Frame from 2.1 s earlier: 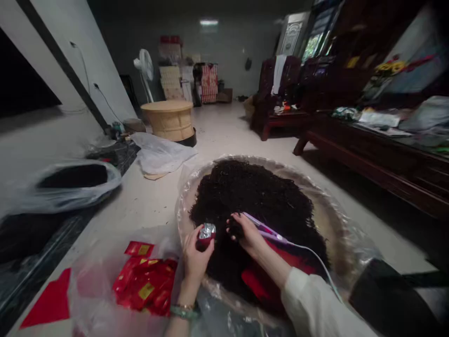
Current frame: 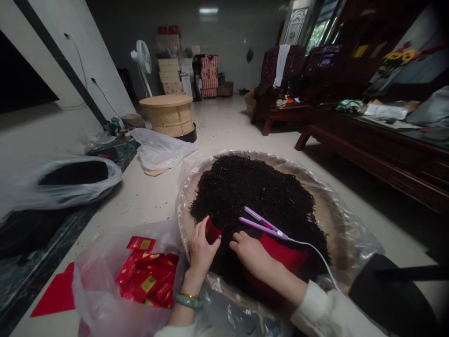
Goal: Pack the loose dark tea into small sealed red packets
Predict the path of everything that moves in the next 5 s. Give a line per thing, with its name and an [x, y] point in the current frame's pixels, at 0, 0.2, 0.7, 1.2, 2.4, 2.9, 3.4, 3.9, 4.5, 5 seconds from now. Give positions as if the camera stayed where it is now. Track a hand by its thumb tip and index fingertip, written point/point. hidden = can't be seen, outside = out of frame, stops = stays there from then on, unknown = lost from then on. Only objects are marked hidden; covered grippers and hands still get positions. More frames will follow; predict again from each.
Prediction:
red foil tea packet: [213, 231] [214, 231] [216, 231] [225, 239] [230, 251] [225, 248] [226, 246] [233, 256] [234, 260] [233, 261]
purple corded heat sealer: [263, 225] [263, 225] [263, 225] [263, 225] [263, 225] [263, 225] [259, 217] [244, 234] [244, 234] [245, 238]
left hand: [215, 234]/[208, 216] [216, 235]/[210, 216] [219, 233]/[212, 216] [230, 247]/[227, 235] [239, 272]/[235, 245] [233, 245]/[229, 239] [234, 246]/[228, 239] [243, 253]/[237, 243] [233, 242]/[238, 242] [237, 247]/[236, 243]
right hand: [239, 249]/[232, 254] [233, 229]/[225, 227] [218, 231]/[217, 230] [228, 220]/[226, 224] [218, 223]/[230, 231] [239, 215]/[241, 213] [253, 223]/[251, 212] [238, 236]/[235, 235] [238, 236]/[236, 238] [240, 241]/[236, 237]

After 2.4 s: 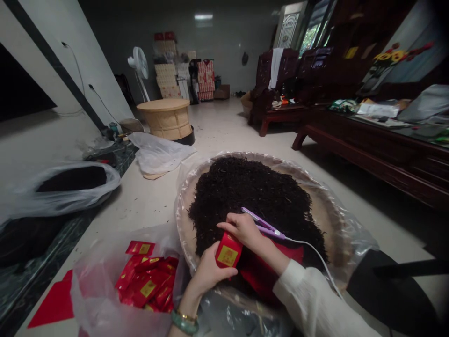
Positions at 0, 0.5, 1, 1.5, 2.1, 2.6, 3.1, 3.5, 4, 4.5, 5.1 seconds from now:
red foil tea packet: [228, 252] [222, 249] [223, 248] [230, 257] [232, 261] [230, 262] [230, 265] [230, 266] [230, 266] [229, 257] [234, 274]
purple corded heat sealer: [264, 226] [264, 226] [254, 217] [239, 234] [239, 234] [240, 238] [237, 242] [238, 242] [238, 241] [265, 219] [270, 228]
left hand: [237, 272]/[232, 246] [230, 245]/[226, 240] [231, 247]/[226, 240] [240, 253]/[234, 244] [230, 243]/[235, 242] [234, 248]/[234, 244] [229, 237]/[230, 236] [229, 238]/[230, 237] [230, 239]/[230, 235] [236, 244]/[232, 240] [232, 241]/[236, 252]
right hand: [215, 225]/[227, 232] [236, 216]/[237, 214] [250, 223]/[247, 213] [235, 236]/[232, 236] [235, 237]/[233, 239] [237, 241]/[233, 238] [236, 246]/[229, 243] [235, 245]/[232, 244] [231, 244]/[231, 245] [258, 223]/[258, 214] [237, 251]/[239, 259]

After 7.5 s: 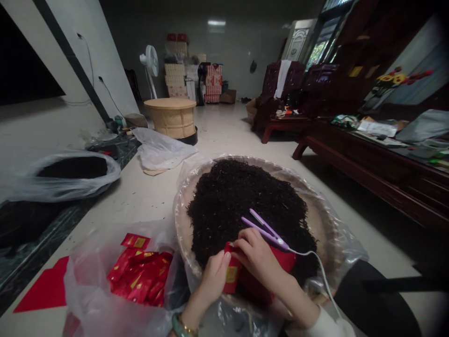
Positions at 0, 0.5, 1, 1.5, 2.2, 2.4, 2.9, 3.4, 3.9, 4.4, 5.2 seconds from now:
red foil tea packet: [232, 269] [225, 264] [230, 257] [226, 241] [210, 239] [208, 239] [192, 226] [194, 227] [198, 227] [200, 228] [218, 233]
handful of dark tea leaves: hidden hidden hidden hidden hidden hidden hidden hidden hidden [233, 226] [230, 214]
left hand: [232, 251]/[237, 261] [229, 248]/[227, 254] [223, 246]/[231, 248] [221, 251]/[226, 232] [215, 241]/[212, 225] [213, 243]/[211, 228] [199, 229]/[190, 223] [202, 229]/[192, 222] [204, 230]/[193, 219] [207, 231]/[196, 220] [221, 236]/[214, 221]
right hand: [234, 248]/[232, 249] [234, 255]/[230, 260] [229, 267]/[226, 276] [226, 234]/[212, 243] [213, 221]/[200, 241] [209, 222]/[198, 244] [201, 247]/[202, 222] [210, 277]/[195, 254] [213, 269]/[202, 256] [229, 220]/[227, 216] [248, 196]/[233, 200]

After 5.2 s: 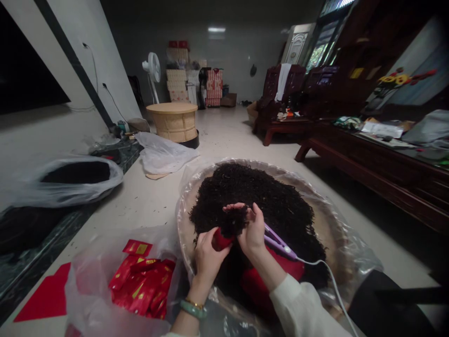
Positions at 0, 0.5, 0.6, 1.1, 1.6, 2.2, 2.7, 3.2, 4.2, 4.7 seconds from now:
red foil tea packet: [222, 241] [218, 239] [218, 238] [218, 240] [227, 243] [225, 250] [228, 257] [230, 264] [233, 270] [234, 272]
purple corded heat sealer: [276, 241] [276, 241] [276, 241] [276, 241] [276, 241] [276, 241] [276, 241] [276, 241] [244, 247] [246, 249]
handful of dark tea leaves: [234, 221] [222, 225] hidden hidden hidden hidden hidden hidden hidden hidden
left hand: [224, 243]/[218, 228] [224, 242]/[213, 226] [222, 241]/[212, 226] [219, 243]/[212, 225] [231, 262]/[228, 247] [233, 263]/[228, 249] [237, 273]/[230, 256] [238, 257]/[236, 253] [244, 265]/[238, 256] [240, 257]/[238, 251]
right hand: [252, 202]/[238, 207] [244, 208]/[226, 210] [232, 219]/[224, 218] [222, 238]/[219, 234] [228, 229]/[232, 238] [228, 224]/[224, 220] [217, 233]/[228, 242] [229, 230]/[235, 232] [240, 249]/[234, 244] [241, 250]/[235, 245]

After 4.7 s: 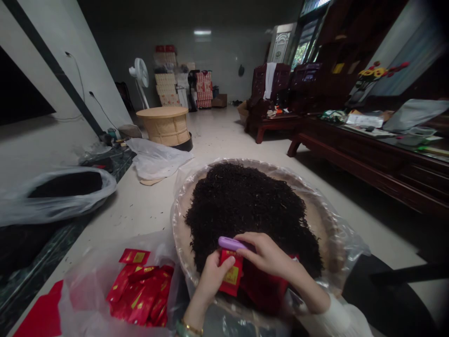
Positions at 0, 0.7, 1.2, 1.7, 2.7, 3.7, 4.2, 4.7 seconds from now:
red foil tea packet: [230, 271] [229, 270] [229, 270] [230, 266] [237, 240] hidden hidden hidden
red foil tea packet: hidden hidden hidden hidden hidden [255, 262] [239, 282] [237, 285]
purple corded heat sealer: [239, 247] [238, 249] [237, 248] [251, 236] [268, 238] stops
left hand: [235, 256]/[234, 251] [229, 244]/[231, 244] [229, 244]/[231, 244] [240, 253]/[234, 248] [216, 240]/[221, 239] [260, 267]/[259, 256] [237, 260]/[242, 258] [230, 257]/[233, 257]
right hand: [236, 249]/[230, 244] [236, 251]/[231, 251] [235, 251]/[231, 252] [252, 239]/[245, 229] [258, 231]/[256, 239] [264, 270]/[255, 263] [238, 264]/[226, 256] [237, 265]/[233, 274]

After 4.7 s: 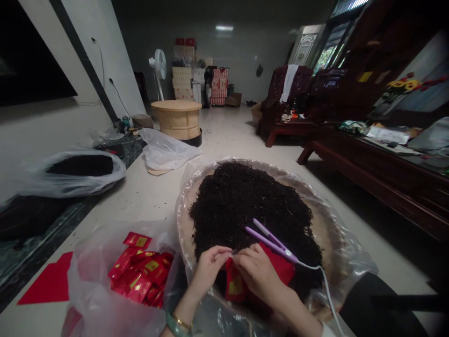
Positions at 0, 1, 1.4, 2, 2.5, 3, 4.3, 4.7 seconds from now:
red foil tea packet: [236, 280] [233, 262] [230, 261] [220, 250] [195, 235] [194, 232] [221, 240] [222, 240]
handful of dark tea leaves: hidden hidden hidden hidden hidden hidden [251, 226] [239, 224]
left hand: [232, 253]/[234, 254] [226, 254]/[234, 255] [224, 252]/[232, 248] [217, 254]/[221, 236] [198, 237]/[193, 226] [196, 234]/[190, 223] [221, 244]/[218, 226] [224, 244]/[221, 225]
right hand: [238, 261]/[233, 269] [230, 267]/[234, 279] [229, 263]/[227, 273] [217, 240]/[206, 252] [203, 256]/[204, 227] [207, 272]/[202, 251] [257, 211]/[247, 215] [254, 208]/[239, 210]

